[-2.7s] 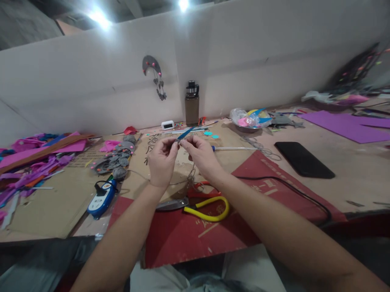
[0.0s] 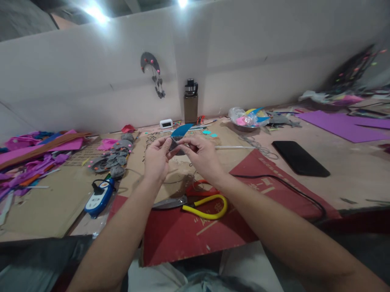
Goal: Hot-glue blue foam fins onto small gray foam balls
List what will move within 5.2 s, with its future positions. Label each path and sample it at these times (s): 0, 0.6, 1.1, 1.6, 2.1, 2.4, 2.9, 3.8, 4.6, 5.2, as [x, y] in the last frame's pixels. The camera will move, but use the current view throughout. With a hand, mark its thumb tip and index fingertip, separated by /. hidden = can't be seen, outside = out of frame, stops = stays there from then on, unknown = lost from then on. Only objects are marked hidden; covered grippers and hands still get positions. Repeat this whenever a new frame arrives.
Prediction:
blue and gray foam crescent: [178, 135] [176, 139] [176, 140] [178, 137] [181, 143] [181, 139] [182, 134] [183, 135] stops
left hand: [173, 138]/[171, 138] [174, 141]/[173, 138] [178, 144]/[172, 140] [174, 141]/[172, 141] [166, 138]/[164, 143] [176, 142]/[170, 139] [177, 145]/[175, 142] [179, 141]/[178, 137] [172, 139]/[172, 140] [174, 139]/[171, 141]
right hand: [181, 145]/[178, 144] [181, 147]/[178, 148] [184, 145]/[182, 146] [183, 147]/[181, 148] [185, 148]/[183, 149] [185, 143]/[186, 151] [180, 145]/[185, 141] [182, 145]/[179, 141] [183, 146]/[179, 143] [182, 146]/[178, 145]

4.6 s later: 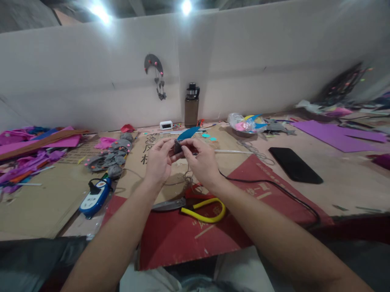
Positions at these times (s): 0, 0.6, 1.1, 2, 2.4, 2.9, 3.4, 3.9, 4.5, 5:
thin twine string: [187, 174] [186, 174] [189, 171] [199, 170] [200, 171] [200, 171] [201, 173] [198, 168] [196, 174] [198, 172]
right hand: [184, 147]/[180, 145] [183, 148]/[180, 146] [188, 143]/[188, 147] [192, 140]/[193, 142] [190, 141]/[193, 144] [191, 141]/[192, 144] [191, 143]/[197, 147] [188, 146]/[188, 148] [183, 145]/[187, 149] [190, 144]/[197, 148]

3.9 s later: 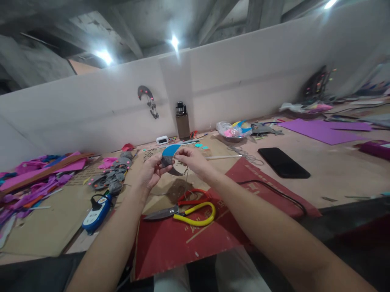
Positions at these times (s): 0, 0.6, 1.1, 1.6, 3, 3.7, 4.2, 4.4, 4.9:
blue and gray foam crescent: [169, 155] [171, 155] [171, 156] [173, 157] [170, 155] [169, 157] [166, 154] [160, 152] [163, 153]
thin twine string: [186, 176] [186, 181] [186, 179] [184, 178] [185, 178] [182, 181] [177, 184] [175, 185] [175, 181]
left hand: [163, 156]/[165, 154] [164, 155]/[164, 155] [162, 155]/[166, 155] [159, 152]/[160, 155] [171, 156]/[170, 157] [172, 157]/[170, 157] [168, 156]/[166, 156] [161, 153]/[161, 154] [164, 153]/[162, 154]
right hand: [176, 157]/[176, 159] [171, 156]/[176, 159] [175, 155]/[183, 158] [176, 154]/[185, 157] [173, 157]/[177, 161] [175, 157]/[173, 157] [175, 160]/[174, 160] [168, 166]/[176, 174] [172, 163]/[170, 158]

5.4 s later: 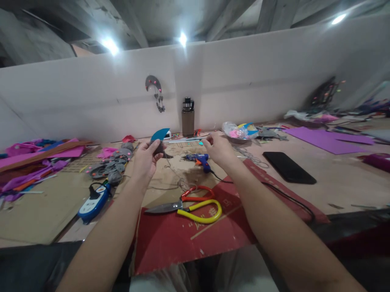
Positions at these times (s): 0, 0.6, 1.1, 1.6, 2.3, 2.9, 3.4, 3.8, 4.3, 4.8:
blue and gray foam crescent: [159, 139] [157, 139] [158, 138] [160, 138] [163, 139] [161, 137] [158, 137] [165, 140] [172, 142] [177, 146]
blue hot glue gun: [201, 159] [196, 151] [190, 133] [188, 137] [186, 140] [189, 139] [193, 138] [202, 151] [204, 155] [212, 154]
thin twine string: [174, 170] [172, 167] [172, 166] [173, 165] [174, 166] [174, 165] [173, 165] [177, 169] [184, 172] [184, 170]
left hand: [159, 140]/[158, 141] [158, 140]/[156, 141] [160, 142]/[158, 142] [162, 142]/[162, 143] [164, 143]/[163, 143] [162, 142]/[161, 142] [160, 141]/[158, 141] [165, 144]/[165, 143] [172, 146]/[170, 146] [176, 148]/[175, 149]
right hand: [202, 141]/[204, 145] [200, 156]/[202, 158] [192, 151]/[187, 146] unknown

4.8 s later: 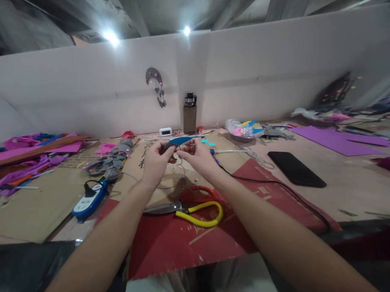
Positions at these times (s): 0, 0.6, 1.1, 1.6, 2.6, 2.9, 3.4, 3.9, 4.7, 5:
thin twine string: [183, 170] [192, 173] [192, 173] [192, 173] [192, 174] [192, 175] stops
left hand: [176, 146]/[175, 146] [176, 144]/[174, 145] [175, 143]/[173, 145] [173, 143]/[173, 146] [179, 147]/[179, 149] [183, 151]/[182, 149] [176, 147]/[170, 148] [180, 147]/[174, 146] [174, 145]/[173, 145] [167, 143]/[165, 143]
right hand: [177, 151]/[184, 146] [185, 146]/[186, 148] [183, 146]/[185, 148] [184, 147]/[186, 149] [178, 149]/[180, 151] [181, 147]/[180, 150] [181, 150]/[184, 147] [185, 146]/[185, 146] [180, 151]/[177, 145] [181, 149]/[179, 153]

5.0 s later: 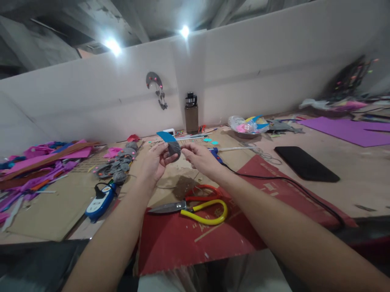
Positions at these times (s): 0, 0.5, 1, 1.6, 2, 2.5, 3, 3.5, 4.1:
blue and gray foam crescent: [171, 144] [180, 147] [168, 142] [159, 140] [161, 142] [164, 142] [164, 142] [163, 142] [161, 141]
blue hot glue gun: [214, 152] [214, 152] [214, 152] [206, 153] [191, 131] [182, 139] stops
thin twine string: [196, 175] [190, 167] [194, 172] [169, 177] stops
left hand: [169, 144]/[167, 144] [179, 148]/[176, 148] [166, 143]/[162, 144] [157, 141]/[155, 143] [159, 142]/[159, 143] [164, 143]/[163, 146] [165, 143]/[164, 147] [163, 143]/[163, 146] [160, 141]/[160, 145]
right hand: [182, 149]/[181, 153] [186, 145]/[189, 149] [182, 159]/[181, 162] [207, 160]/[211, 158] [195, 145]/[194, 133] [187, 152]/[184, 145] [187, 152]/[183, 144] [188, 152]/[184, 143] [188, 151]/[185, 140]

